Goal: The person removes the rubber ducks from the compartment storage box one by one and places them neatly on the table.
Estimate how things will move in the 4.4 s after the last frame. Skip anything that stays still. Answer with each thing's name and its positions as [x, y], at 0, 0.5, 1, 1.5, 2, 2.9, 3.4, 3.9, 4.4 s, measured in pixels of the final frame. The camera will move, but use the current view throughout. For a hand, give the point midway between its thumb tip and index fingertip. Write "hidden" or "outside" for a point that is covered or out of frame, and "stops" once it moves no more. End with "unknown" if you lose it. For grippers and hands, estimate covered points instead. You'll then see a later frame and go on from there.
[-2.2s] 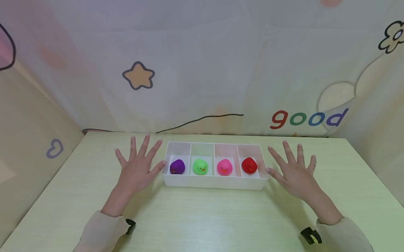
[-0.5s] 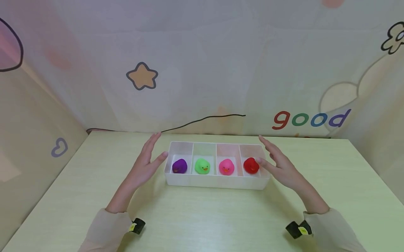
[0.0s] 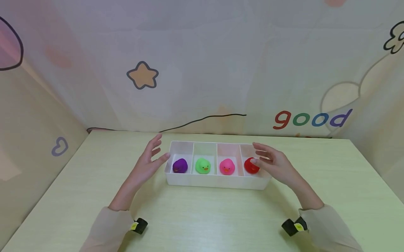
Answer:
red rubber duck: [251, 166] [251, 166] [251, 166] [249, 166] [249, 166] [261, 161] [281, 176] [291, 192] [286, 200]
left hand: [170, 142] [173, 149] [176, 154] stops
right hand: [251, 150] [247, 157] [245, 165] [248, 166] [247, 165] [260, 160] [280, 176] [289, 190] [282, 196]

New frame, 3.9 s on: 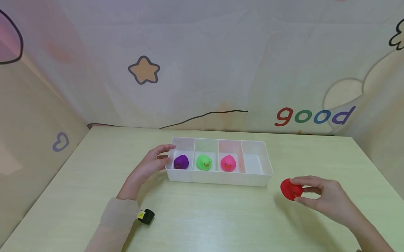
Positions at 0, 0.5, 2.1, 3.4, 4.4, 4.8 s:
red rubber duck: [291, 189] [286, 197] [281, 197] stops
right hand: [289, 187] [283, 193] [278, 187] [243, 160] [225, 157] [223, 160]

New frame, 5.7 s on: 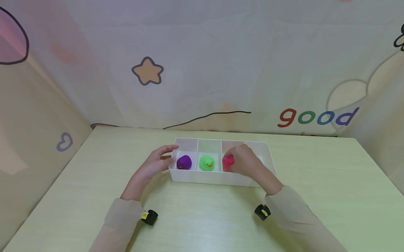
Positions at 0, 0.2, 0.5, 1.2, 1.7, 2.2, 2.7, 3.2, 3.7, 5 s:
pink rubber duck: [229, 162] [230, 160] [232, 157] [250, 158] [268, 165] [286, 174] [300, 182] [306, 192] [305, 198] [305, 201]
right hand: [227, 162] [228, 160] [230, 157] [248, 155] [265, 162] [282, 171] [296, 178] [303, 188] [301, 193] [300, 198]

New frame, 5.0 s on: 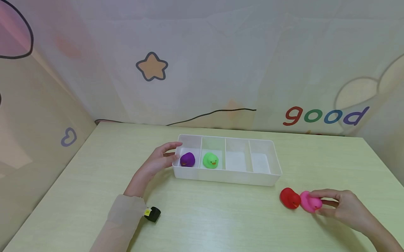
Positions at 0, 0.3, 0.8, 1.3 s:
right hand: [305, 198] [305, 198] [303, 185] [283, 174]

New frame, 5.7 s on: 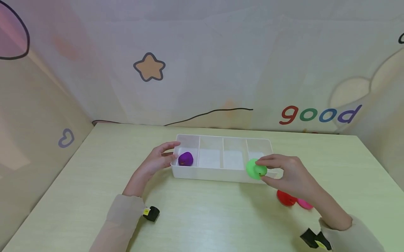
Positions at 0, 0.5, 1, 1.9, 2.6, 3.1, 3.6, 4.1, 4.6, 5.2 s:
green rubber duck: [256, 169] [278, 186] [290, 204] [295, 221] stops
right hand: [258, 169] [277, 185] [289, 202] [292, 216] [294, 216] [294, 216] [292, 205] [270, 196] [243, 181] [210, 163]

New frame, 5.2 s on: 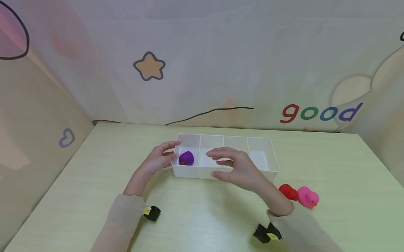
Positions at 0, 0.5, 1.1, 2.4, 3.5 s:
purple rubber duck: [186, 158] [186, 158] [186, 158] [182, 154] [189, 149]
right hand: [211, 162] [192, 152] [185, 151] [186, 155] [191, 150]

